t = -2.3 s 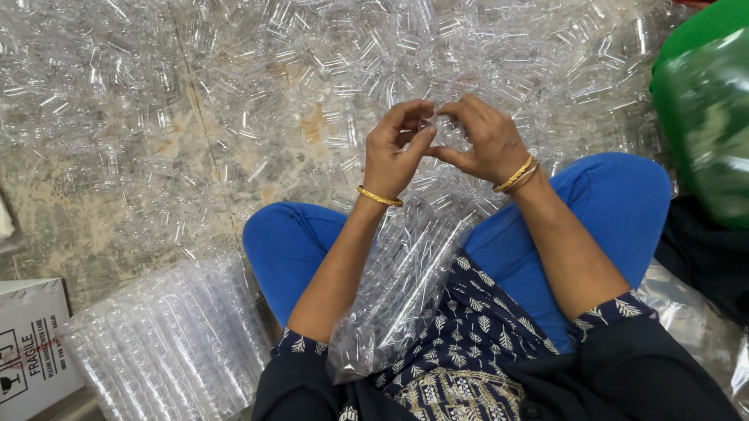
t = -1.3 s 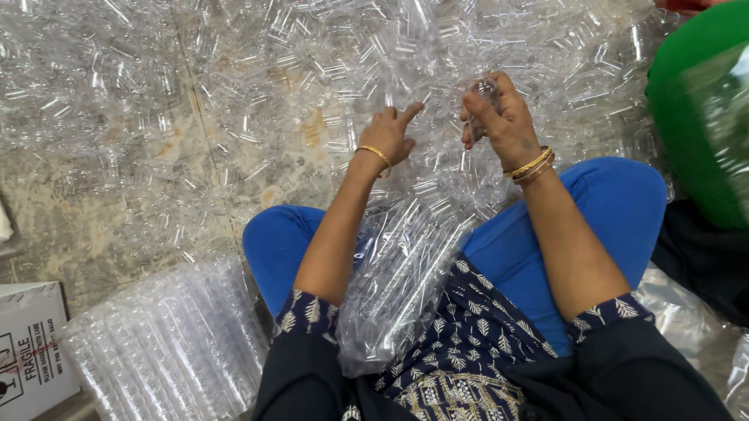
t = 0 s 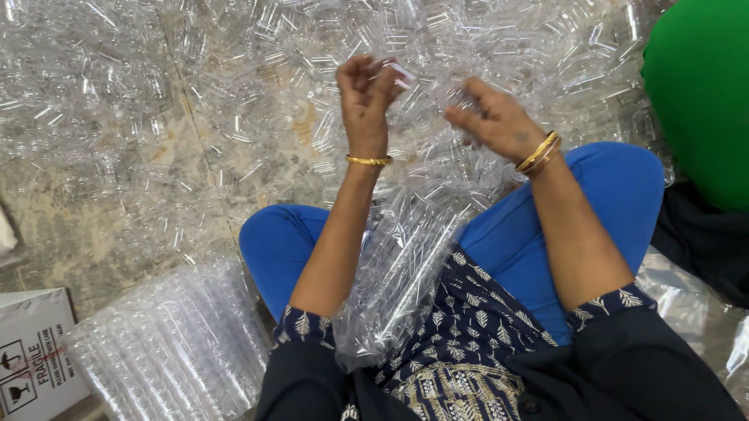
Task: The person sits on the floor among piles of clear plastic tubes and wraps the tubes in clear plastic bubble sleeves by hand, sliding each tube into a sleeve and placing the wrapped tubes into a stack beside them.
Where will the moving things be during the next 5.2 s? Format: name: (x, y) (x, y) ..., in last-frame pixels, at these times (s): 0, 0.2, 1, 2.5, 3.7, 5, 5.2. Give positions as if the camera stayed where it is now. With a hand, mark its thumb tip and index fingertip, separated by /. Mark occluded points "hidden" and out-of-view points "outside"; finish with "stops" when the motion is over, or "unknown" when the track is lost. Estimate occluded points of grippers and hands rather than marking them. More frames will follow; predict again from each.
tube of nested clear plastic cups: (462, 108) (455, 106) (458, 112) (463, 102) (463, 99) (437, 99) (461, 93)
left hand: (401, 83)/(385, 63) (424, 111)/(411, 77) (421, 126)/(409, 111) (388, 103)/(378, 77) (377, 97)/(373, 67) (372, 107)/(360, 76) (381, 156)/(369, 128)
right hand: (452, 111)/(451, 98) (459, 106)/(443, 95) (471, 94)/(442, 89) (482, 78)/(439, 83) (491, 69)/(443, 81) (459, 98)/(422, 110) (484, 72)/(436, 86)

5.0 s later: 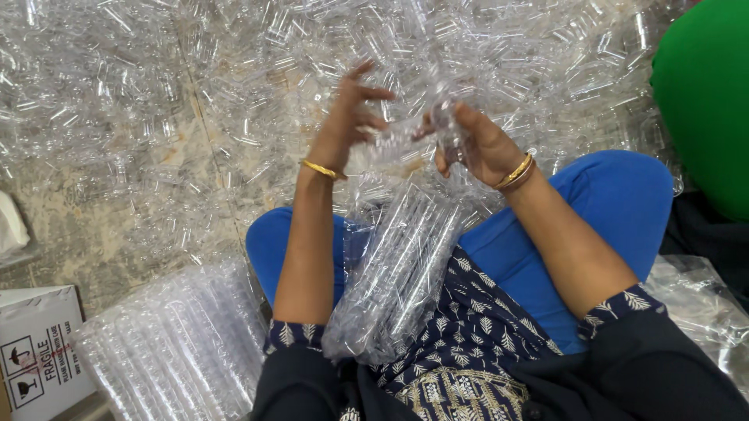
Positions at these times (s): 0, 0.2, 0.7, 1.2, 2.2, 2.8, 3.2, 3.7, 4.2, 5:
clear plastic sleeve of tubes: (396, 275) (396, 275) (396, 275) (396, 275) (373, 289) (353, 273) (345, 283) (355, 297) (395, 275) (403, 267)
tube of nested clear plastic cups: (445, 105) (468, 100) (446, 111) (459, 120) (286, 250) (307, 290) hidden hidden hidden hidden
left hand: (380, 112)/(368, 81) (387, 161)/(376, 132) (369, 131)/(377, 90) (327, 115)/(342, 87) (302, 303)/(278, 269) (315, 328)/(283, 305) (305, 292)/(291, 289) (314, 325)/(305, 327) (276, 297)/(271, 273) (303, 112)/(273, 109)
right hand: (466, 104)/(429, 116) (492, 79)/(443, 93) (465, 96)/(440, 102) (478, 100)/(431, 119) (363, 352)/(350, 330) (341, 380)/(277, 383) (348, 403)/(276, 420) outside (370, 344)/(342, 295) (462, 55)/(478, 17)

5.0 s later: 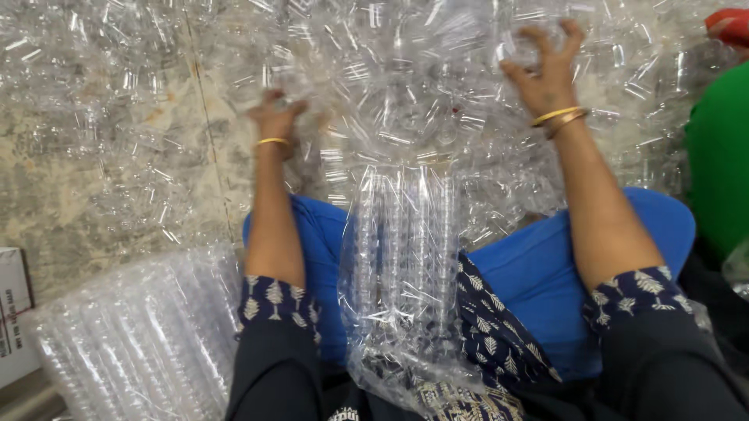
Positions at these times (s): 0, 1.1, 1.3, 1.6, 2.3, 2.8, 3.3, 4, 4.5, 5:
tube of nested clear plastic cups: hidden (463, 112) (461, 138) (486, 125) (532, 114) (487, 122) (598, 92) (590, 86) (597, 85) (558, 93)
left hand: (315, 91)/(279, 81) (410, 121)/(431, 118) (407, 129)/(426, 123) (400, 143)/(382, 113) (430, 51)/(426, 14) (480, 107)/(439, 41) (450, 57)/(452, 11) (478, 32)/(470, 1) (458, 85)/(477, 65) (467, 48)/(499, 12)
right hand: (499, 61)/(522, 24) (445, 141)/(455, 89) (439, 158)/(456, 113) (471, 164)/(473, 118) (565, 106)/(523, 88) (493, 123)/(487, 89) (638, 91)/(588, 50) (646, 67)/(588, 49) (660, 68)/(598, 42) (610, 69)/(562, 62)

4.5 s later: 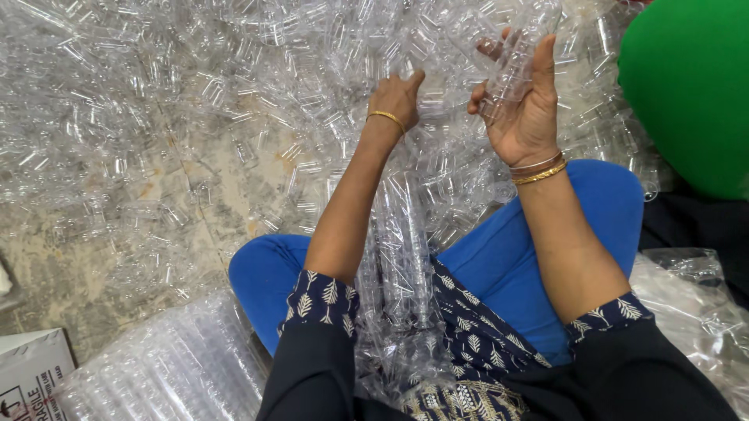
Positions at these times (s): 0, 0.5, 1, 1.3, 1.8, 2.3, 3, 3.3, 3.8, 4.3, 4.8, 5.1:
clear plastic sleeve of tubes: (396, 283) (396, 283) (396, 283) (396, 283) (396, 283) (396, 283) (354, 290) (326, 293) (309, 320) (282, 310) (202, 388) outside
tube of nested clear plastic cups: (511, 72) (480, 88) (500, 78) (464, 89) (450, 130) (334, 233) (343, 334) (300, 303) hidden hidden hidden hidden
left hand: (409, 97)/(421, 75) (390, 68)/(404, 31) (409, 123)/(407, 102) (358, 92)/(368, 48) (295, 116)/(321, 83) (285, 270)/(258, 235) (322, 381)/(303, 346) (310, 373)/(295, 356) (243, 344)/(225, 343) (172, 376)/(167, 370) (173, 393)/(117, 392) outside
right hand: (558, 45)/(503, 33) (514, 57)/(479, 59) (538, 50)/(485, 50) (490, 75)/(449, 76) (470, 114)/(418, 138) (393, 243)/(392, 205) (386, 316)/(337, 317) (325, 399)/(260, 402) outside (342, 312)/(310, 304) (268, 334)/(230, 294) (231, 310)/(219, 307)

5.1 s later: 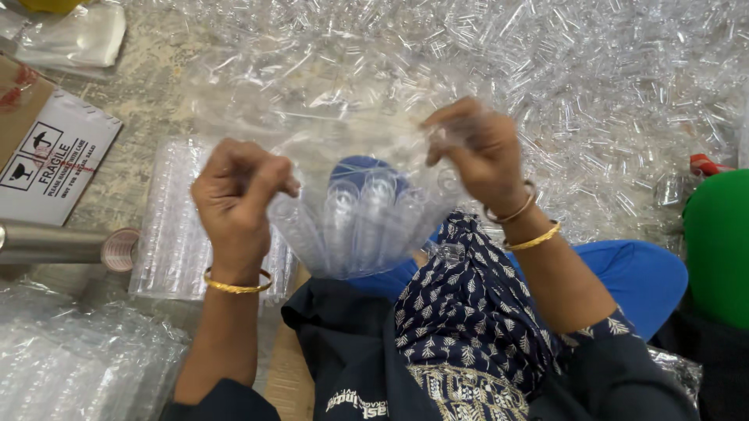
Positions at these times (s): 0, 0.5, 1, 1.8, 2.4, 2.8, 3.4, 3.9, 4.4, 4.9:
clear plastic sleeve of tubes: (357, 193) (338, 164) (337, 172) (396, 216) (289, 197) (219, 222) (219, 227) (185, 231) stops
left hand: (278, 162)/(271, 171) (175, 156)/(169, 159) (117, 164)/(91, 166) (303, 225)/(311, 213) (226, 185)/(224, 191) (162, 192)/(148, 197) (154, 195)/(132, 200) (280, 116)/(270, 96) (312, 104)/(291, 124) (423, 81)/(407, 84)
right hand: (443, 137)/(440, 128) (514, 58)/(497, 69) (559, 54)/(530, 82) (462, 198)/(456, 193) (370, 188)/(383, 176) (277, 216)/(271, 207) (257, 254)/(279, 208) (423, 185)/(420, 161) (657, 159)/(692, 171) (593, 140)/(630, 139)

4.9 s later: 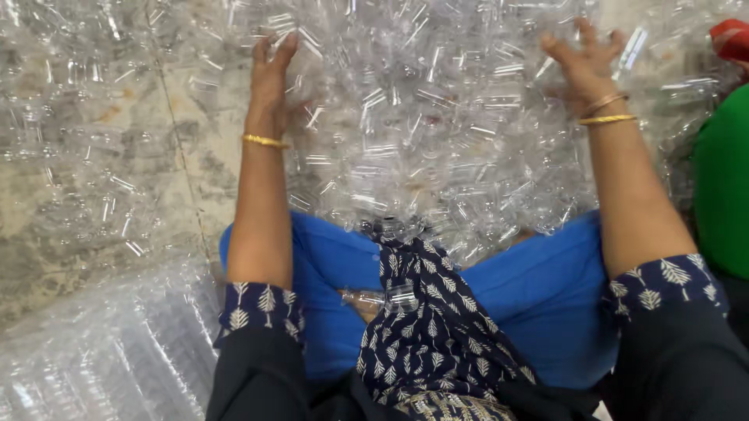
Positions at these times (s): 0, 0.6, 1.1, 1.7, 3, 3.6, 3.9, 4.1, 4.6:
tube of nested clear plastic cups: hidden hidden (468, 100) (412, 168) (336, 226) (349, 238) (338, 243) (337, 243) (346, 249)
small clear plastic cup: hidden hidden hidden hidden hidden (406, 218) (433, 202) hidden hidden
left hand: (286, 43)/(272, 39) (371, 110)/(349, 65) (348, 167)/(322, 139) (428, 210)/(397, 162) (343, 257)/(328, 214) (348, 261)/(317, 235) (338, 258)/(304, 236) (333, 256)/(298, 238) (324, 255)/(298, 254)
right hand: (543, 43)/(596, 16) (456, 108)/(472, 76) (472, 124)/(490, 96) (426, 189)/(422, 151) (461, 131)/(471, 68) (416, 251)/(399, 212) (438, 212)/(444, 164) (424, 226)/(446, 155) (387, 284)/(369, 238)

